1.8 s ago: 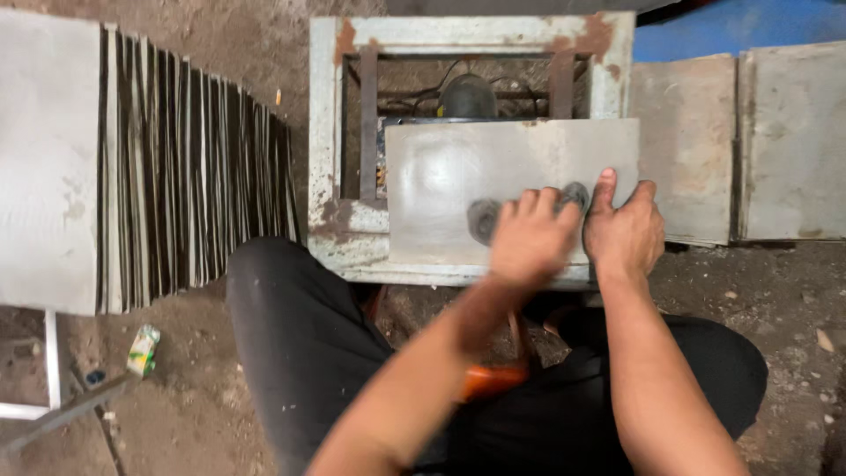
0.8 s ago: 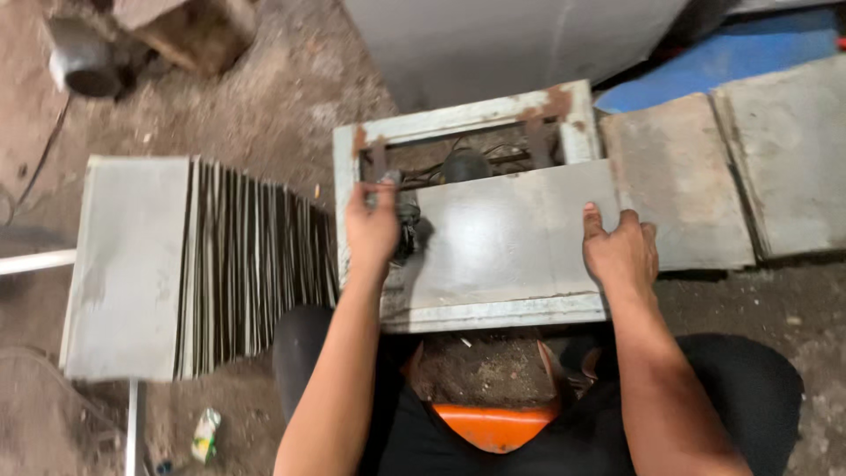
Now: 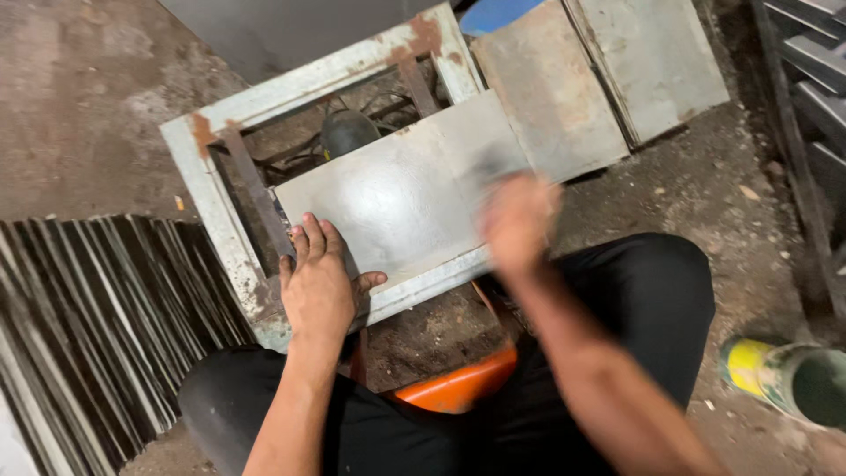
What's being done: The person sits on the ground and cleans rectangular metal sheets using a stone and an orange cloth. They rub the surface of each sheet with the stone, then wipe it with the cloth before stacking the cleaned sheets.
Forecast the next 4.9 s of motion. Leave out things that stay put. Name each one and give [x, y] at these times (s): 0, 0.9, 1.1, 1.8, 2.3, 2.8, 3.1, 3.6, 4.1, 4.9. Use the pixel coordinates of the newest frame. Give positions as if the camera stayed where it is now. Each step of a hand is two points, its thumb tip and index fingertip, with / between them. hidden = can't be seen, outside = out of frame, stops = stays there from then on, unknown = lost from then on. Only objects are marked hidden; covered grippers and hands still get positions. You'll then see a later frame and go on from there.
gray rectangular metal sheet: [403, 198] [420, 203] [416, 199] [407, 199] [413, 199] [414, 170] [448, 213] [430, 214] [423, 217] [427, 208]
gray scouring wad: [505, 182] [366, 148] [414, 131] [504, 176] [539, 181] [557, 167] [563, 138] [423, 166] [507, 143] [424, 198]
left hand: [384, 281]/[321, 222] [387, 281]/[325, 220] [385, 283]/[323, 221] [387, 280]/[322, 219] [383, 279]/[295, 245] [266, 227]/[278, 227] [304, 255]/[268, 224] [376, 291]/[306, 228] stops
right hand: [475, 205]/[454, 195] [386, 176]/[366, 154] [417, 166]/[413, 144] [495, 198]/[500, 180] [528, 164]/[541, 144] [536, 168]/[542, 144] [551, 160]/[546, 146] [406, 184]/[408, 139] [479, 140]/[489, 113] [433, 209]/[421, 183]

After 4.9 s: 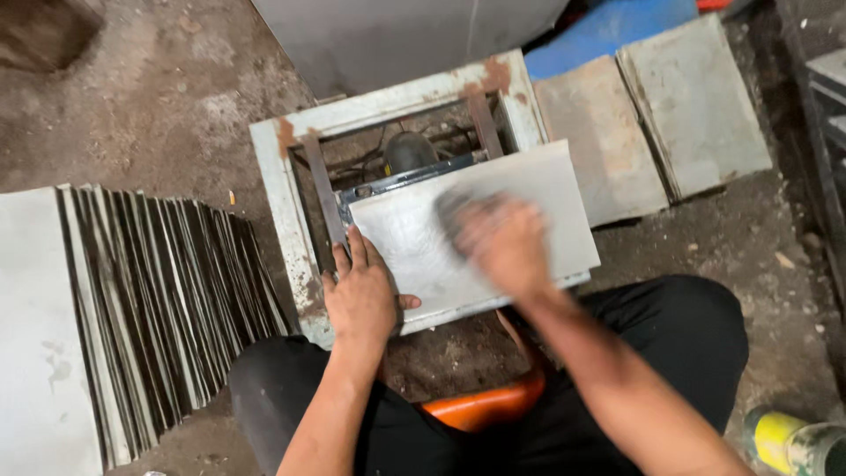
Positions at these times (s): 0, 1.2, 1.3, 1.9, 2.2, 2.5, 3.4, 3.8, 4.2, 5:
gray rectangular metal sheet: [473, 231] [473, 223] [477, 221] [466, 229] [459, 229] [454, 234] [443, 238] [449, 237] [461, 233] [468, 222]
gray scouring wad: [469, 222] [513, 162] [415, 187] [585, 195] [513, 222] [561, 183] [544, 185] [553, 182] [538, 183] [563, 175]
orange cloth: hidden hidden hidden hidden hidden hidden [190, 31] [305, 193] [347, 191] [61, 220]
left hand: [417, 308]/[357, 237] [421, 307]/[374, 266] [417, 304]/[372, 251] [416, 302]/[370, 263] [411, 306]/[364, 267] [413, 306]/[354, 253] [199, 18]/[187, 35] [330, 210]/[313, 198] [389, 257]/[358, 219] [69, 261]/outside
right hand: [476, 233]/[468, 207] [482, 167]/[525, 155] [420, 216]/[418, 193] [581, 193]/[586, 194] [511, 220]/[538, 214] [558, 188]/[584, 159] [531, 198]/[568, 160] [545, 193]/[563, 162] [516, 202]/[558, 162] [552, 184]/[584, 158]

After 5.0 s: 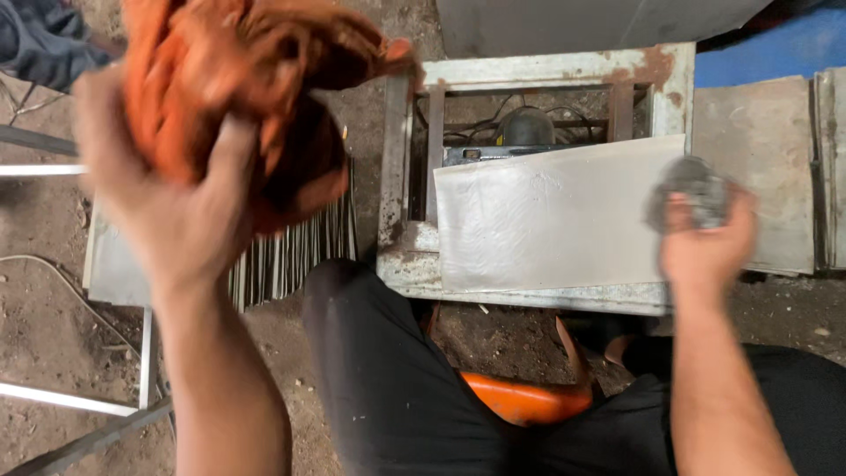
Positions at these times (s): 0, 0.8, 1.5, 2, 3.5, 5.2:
gray rectangular metal sheet: [562, 218] [558, 220] [561, 223] [550, 224] [570, 169] [556, 198]
orange cloth: [238, 99] [514, 165] [561, 193] [571, 193] outside [520, 147]
left hand: [234, 135]/[189, 101] [516, 217]/[487, 153] [582, 264]/[565, 228] [481, 264]/[468, 184] [465, 208]/[497, 183] [470, 285]/[433, 195]
right hand: [673, 204]/[724, 187] [639, 212]/[710, 200] [660, 224]/[694, 191] [527, 237]/[559, 169] outside [524, 178]/[524, 155]

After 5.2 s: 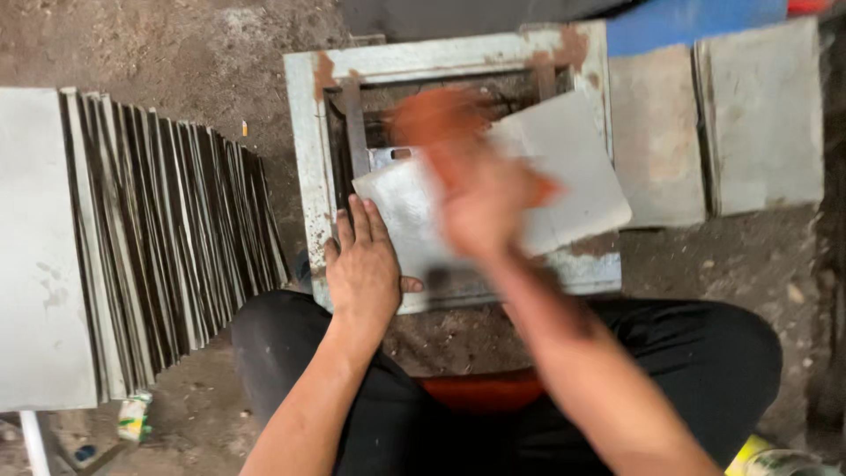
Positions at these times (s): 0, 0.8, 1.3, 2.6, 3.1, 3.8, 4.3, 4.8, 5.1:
gray rectangular metal sheet: [492, 188] [518, 191] [512, 188] [174, 310] outside [22, 252] [13, 249] outside outside
orange cloth: [449, 139] [461, 202] [352, 194] [534, 217] stops
left hand: [419, 289]/[364, 201] [498, 227]/[469, 163] [346, 191]/[329, 158] [124, 437]/[126, 368] [92, 359]/[84, 394] [12, 317]/outside [6, 324]/outside outside [3, 237]/outside
right hand: [459, 173]/[455, 148] [562, 176]/[584, 154] [613, 153]/[657, 166] [410, 162]/[380, 116] [116, 113]/[96, 46] [116, 228]/[201, 175] [75, 281]/[177, 210] [71, 294]/[166, 209] [447, 190]/[451, 146]

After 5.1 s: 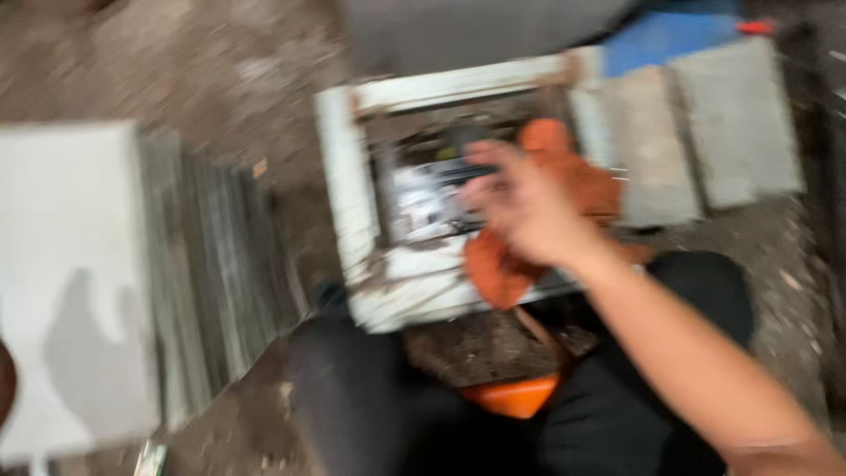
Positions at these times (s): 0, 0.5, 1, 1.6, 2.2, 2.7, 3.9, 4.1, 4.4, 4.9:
orange cloth: [549, 212] [542, 218] [519, 229] [492, 223] [446, 164] [446, 187] [410, 151] [500, 195] [352, 252] [529, 218]
gray rectangular metal sheet: [740, 122] [740, 122] [747, 140] [806, 107] [550, 199] [538, 198] [535, 205] [536, 225] [529, 231] [530, 231]
left hand: [75, 264]/[52, 250] [557, 253]/[537, 188] [522, 262]/[508, 200] [480, 228]/[466, 205] [443, 176]/[426, 121] [473, 211]/[475, 190] [457, 159]/[430, 138] [541, 230]/[520, 201] [379, 239]/[364, 211] [558, 245]/[536, 199]
right hand: [477, 198]/[475, 160] [722, 210]/[732, 213] [719, 202]/[736, 206] outside [623, 196]/[628, 206] [616, 205]/[613, 209] [614, 204]/[607, 216] [618, 208]/[617, 214] stops

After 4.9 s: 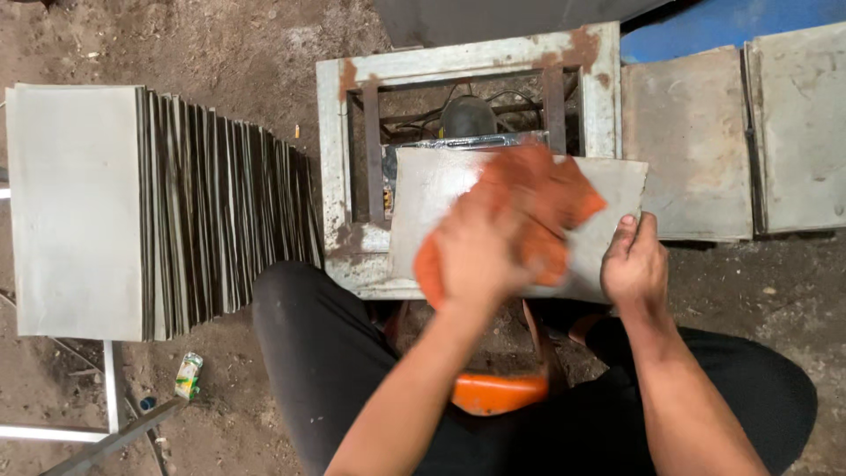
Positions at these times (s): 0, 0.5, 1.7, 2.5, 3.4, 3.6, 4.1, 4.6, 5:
orange cloth: [522, 212] [430, 155] [544, 135] [322, 109] [529, 210] [377, 188] [396, 202] [469, 209] [419, 162]
left hand: [540, 244]/[524, 192] [474, 178]/[451, 142] [551, 154]/[536, 118] [245, 121]/[246, 105] [526, 278]/[503, 224] [420, 238]/[381, 217] [423, 254]/[408, 248] [459, 258]/[445, 247] [407, 180]/[390, 155]
right hand: [626, 218]/[630, 219] [628, 221]/[629, 225] [626, 227]/[623, 225] [615, 190]/[683, 159] [584, 210]/[620, 154] [579, 207]/[620, 157] [583, 203]/[623, 155] [582, 202]/[624, 150] [641, 165]/[693, 135]

